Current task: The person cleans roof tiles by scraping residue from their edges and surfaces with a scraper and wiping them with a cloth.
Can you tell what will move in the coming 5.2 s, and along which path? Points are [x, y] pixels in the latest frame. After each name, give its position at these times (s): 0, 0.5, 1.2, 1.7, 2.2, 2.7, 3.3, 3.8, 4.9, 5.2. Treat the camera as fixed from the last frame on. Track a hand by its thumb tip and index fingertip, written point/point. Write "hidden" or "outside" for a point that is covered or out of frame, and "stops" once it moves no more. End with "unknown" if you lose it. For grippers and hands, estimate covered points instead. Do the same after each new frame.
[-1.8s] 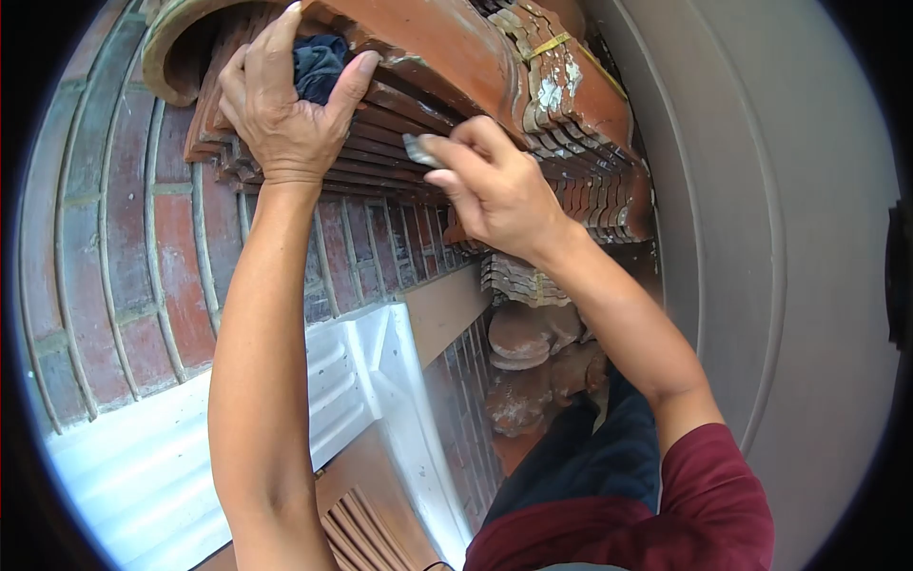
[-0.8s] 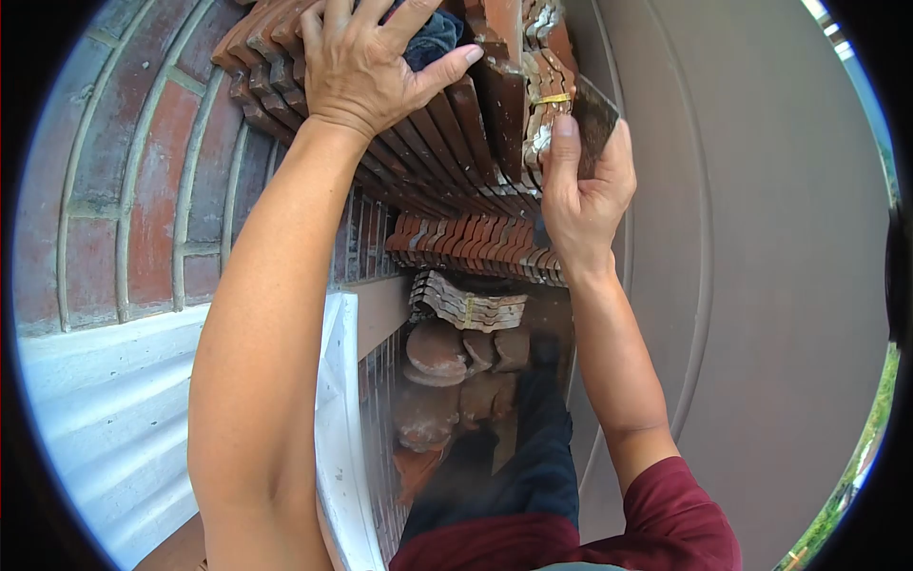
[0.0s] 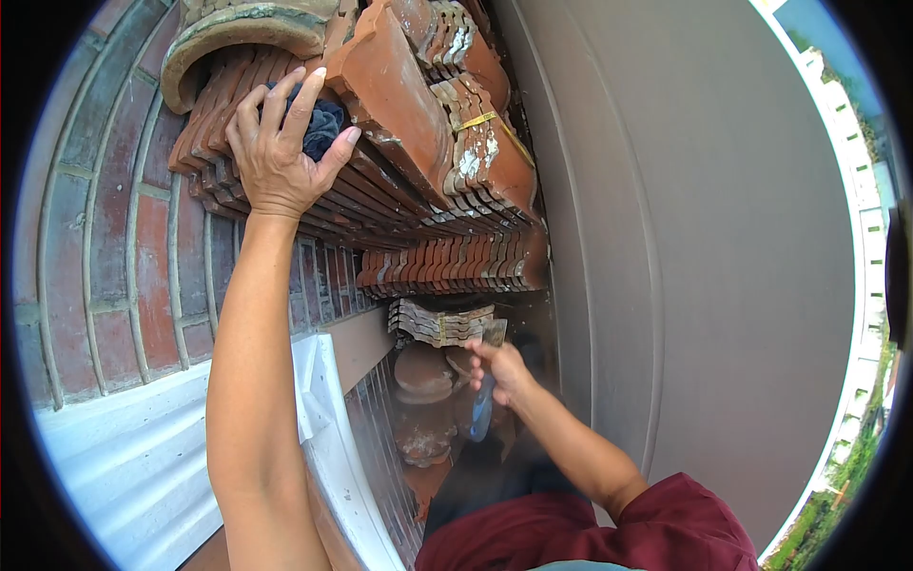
dark blue cloth: [322, 126] [318, 121] [326, 119] [320, 119] [314, 127] [454, 325] [434, 202] [420, 193] [410, 206] [387, 197]
metal scraper with blue handle: [489, 357] [462, 35] [406, 164] [445, 191] [492, 351] [537, 333] [546, 351] [580, 357] [539, 309] [480, 217]
terracotta roof tile: [397, 103] [388, 77] [397, 75] [391, 82] [394, 114] stops
left hand: [352, 126]/[319, 70] [353, 130]/[319, 71] [347, 135]/[315, 72] [342, 140]/[309, 78] [311, 121]/[299, 103] [424, 309]/[428, 306] [442, 199]/[422, 209] [434, 180]/[409, 192] [413, 196]/[395, 205] [387, 200]/[368, 192]
right hand: [473, 344]/[468, 346] [414, 34]/[428, 38] [390, 156]/[400, 146] [425, 179]/[432, 156] [490, 363]/[489, 360] [523, 342]/[523, 324] [538, 360]/[536, 353] [569, 356]/[568, 351] [540, 315]/[539, 316] [472, 229]/[472, 223]

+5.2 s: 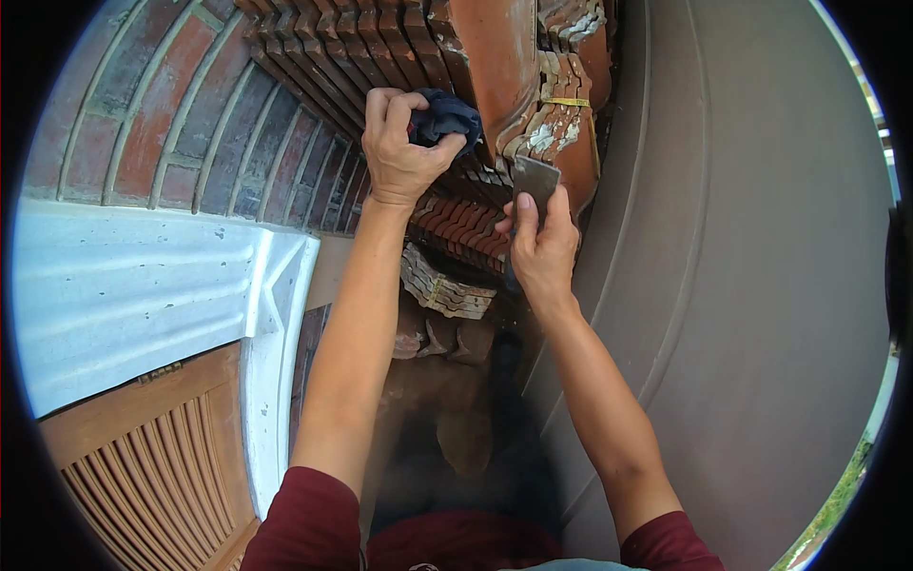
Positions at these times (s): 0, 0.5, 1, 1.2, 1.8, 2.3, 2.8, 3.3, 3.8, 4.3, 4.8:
dark blue cloth: [445, 118] [423, 62] [438, 22] [419, 23] [426, 20] [426, 5] [426, 5] [431, 3] outside [418, 2] [418, 7]
metal scraper with blue handle: [534, 188] [479, 134] [474, 136] [475, 144] [506, 106] [493, 88] [489, 79] [486, 71] [507, 60] [455, 53] [440, 42]
left hand: [444, 123]/[427, 103] [427, 73]/[435, 0] outside outside outside [456, 19]/outside [449, 11]/outside [454, 25]/outside outside outside outside
right hand: [519, 197]/[522, 191] [463, 157]/[495, 116] [455, 158]/[492, 128] [456, 162]/[499, 128] [502, 123]/[510, 87] [499, 112]/[498, 74] [496, 103]/[492, 64] [495, 86]/[492, 66] [515, 82]/[512, 60] [468, 79]/[492, 61] [465, 59]/[485, 65]

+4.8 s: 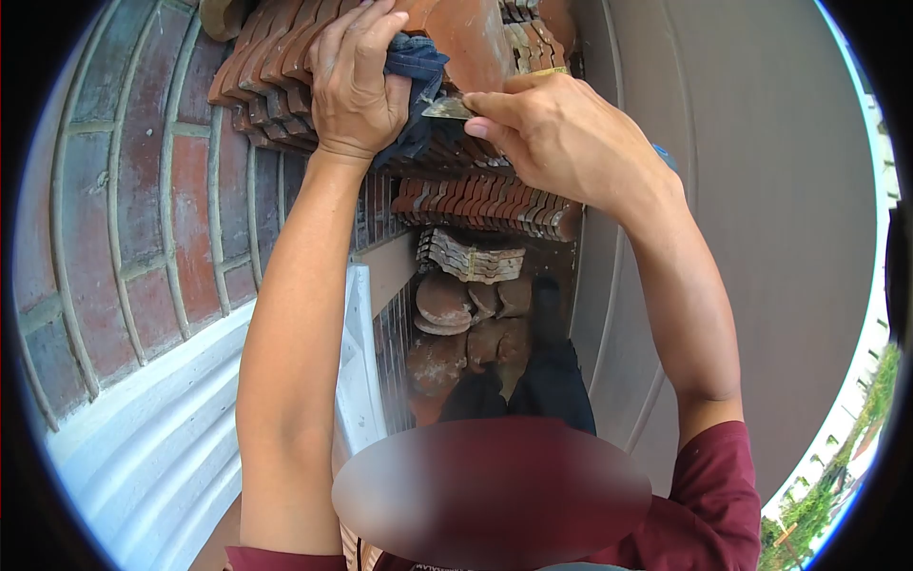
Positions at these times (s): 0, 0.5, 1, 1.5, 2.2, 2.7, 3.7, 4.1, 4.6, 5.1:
dark blue cloth: [415, 74] [398, 114] [449, 108] [497, 144] [488, 164] [474, 133] [430, 182] [434, 51] [430, 73] [436, 57]
metal scraper with blue handle: [451, 108] [567, 348] [607, 341] [606, 345] [604, 249] [592, 311] [613, 335] [568, 300] [497, 190] [478, 157]
terracotta roof tile: [462, 43] [462, 43] [462, 43] [462, 43] [462, 43] [462, 43] [462, 43] [462, 43] [462, 43] [481, 72]
left hand: [392, 56]/[408, 12] [384, 109]/[362, 94] [448, 108]/[414, 100] [451, 118]/[424, 89] [451, 163]/[449, 149] [442, 100]/[440, 117] [400, 157]/[392, 161] [439, 74]/[433, 9] [462, 121]/[439, 15] [467, 100]/[452, 13]
right hand: [481, 125]/[494, 118] [575, 363]/[568, 349] [611, 351]/[608, 338] [612, 355]/[610, 342] [594, 272]/[589, 230] [583, 320]/[579, 302] [605, 319]/[597, 322] [563, 308]/[568, 312] [489, 213]/[503, 173] [474, 177]/[491, 152]

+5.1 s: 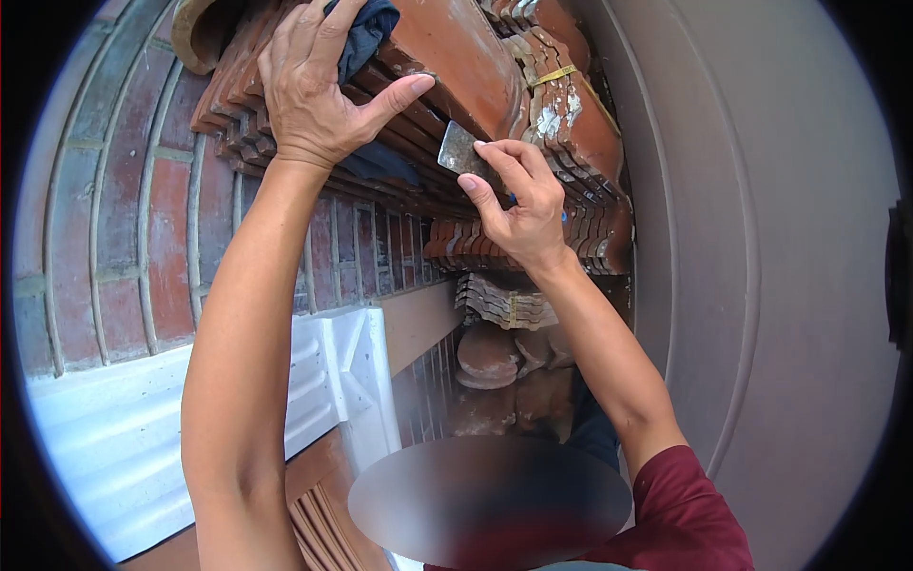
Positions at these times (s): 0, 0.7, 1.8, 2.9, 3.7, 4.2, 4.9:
dark blue cloth: [367, 31] [373, 30] [374, 30] [374, 31] [361, 164] [356, 172] [357, 173]
metal scraper with blue handle: [465, 154] [457, 132] [468, 145] [459, 147] [461, 130] [463, 123] [464, 121]
terracotta roof tile: [454, 60] [459, 37] [465, 49] [465, 51] [452, 76] [442, 82] [444, 81]
right hand: [463, 179]/[480, 147] [467, 154]/[475, 138] [472, 167]/[487, 147] [459, 169]/[475, 152] [457, 162]/[454, 140] [456, 154]/[453, 146] [457, 150]/[455, 158]

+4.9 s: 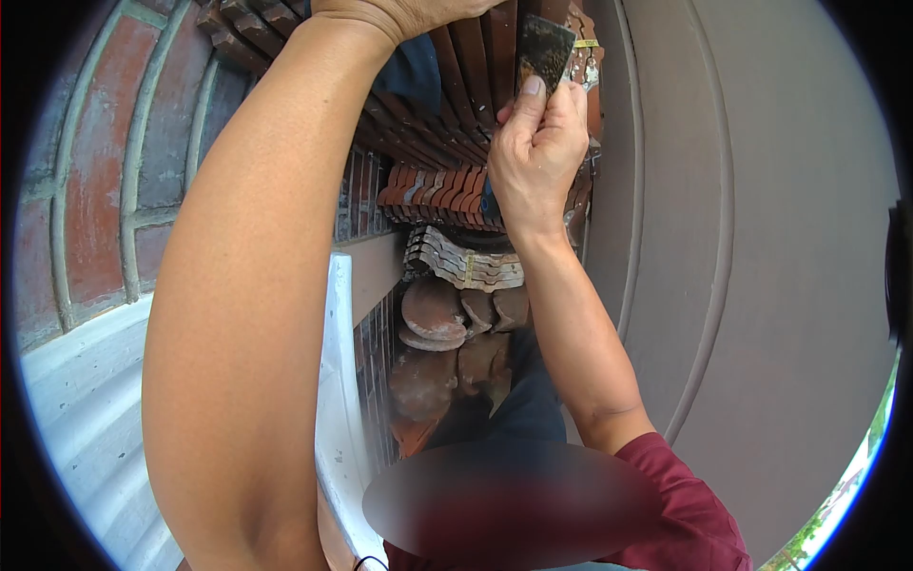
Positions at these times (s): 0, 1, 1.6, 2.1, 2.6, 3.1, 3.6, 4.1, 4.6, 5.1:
dark blue cloth: [411, 71] [411, 72] [410, 71] outside outside [577, 72] [565, 50] [549, 83] [569, 148] [540, 120]
metal scraper with blue handle: [544, 56] [548, 75] [689, 38] outside outside outside outside stops
terracotta roof tile: [542, 9] [545, 13] [541, 23] outside [536, 0] outside outside outside [536, 6] outside
left hand: outside outside outside outside outside [573, 74]/[516, 42] [581, 64]/[532, 27] [553, 87]/[521, 73] [551, 152]/[534, 150] [564, 122]/[532, 110]
right hand: [526, 83]/[517, 91] [526, 100]/[517, 100] [627, 17]/[622, 8] outside outside outside outside outside outside outside

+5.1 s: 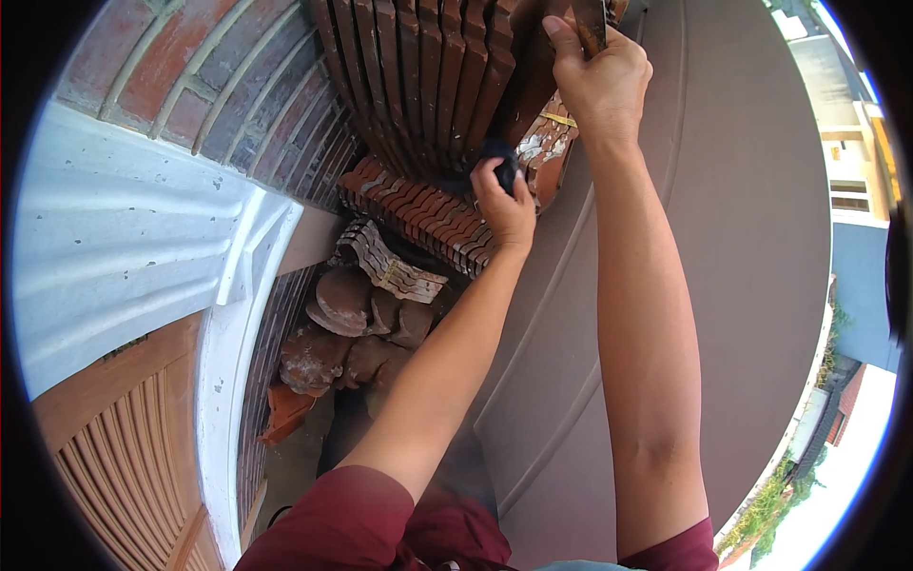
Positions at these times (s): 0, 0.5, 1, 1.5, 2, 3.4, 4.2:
dark blue cloth: [498, 164] [522, 116] outside outside outside [421, 67] [434, 70]
metal scraper with blue handle: [589, 26] [580, 26] [562, 18] [612, 86] [507, 174] [499, 126] [497, 135]
terracotta roof tile: [531, 74] [544, 46] [601, 29] [607, 47] [582, 86] [552, 109] [554, 111]
left hand: [516, 172]/[496, 154] [520, 102]/[501, 82] [572, 2]/outside [564, 21]/outside [560, 48]/outside [560, 41]/outside [556, 37]/outside
right hand: [549, 18]/[563, 29] [551, 22]/[565, 34] [541, 26]/[553, 36] [593, 74]/[598, 77] [501, 187]/[515, 172] [488, 142]/[504, 131] [474, 145]/[501, 131]

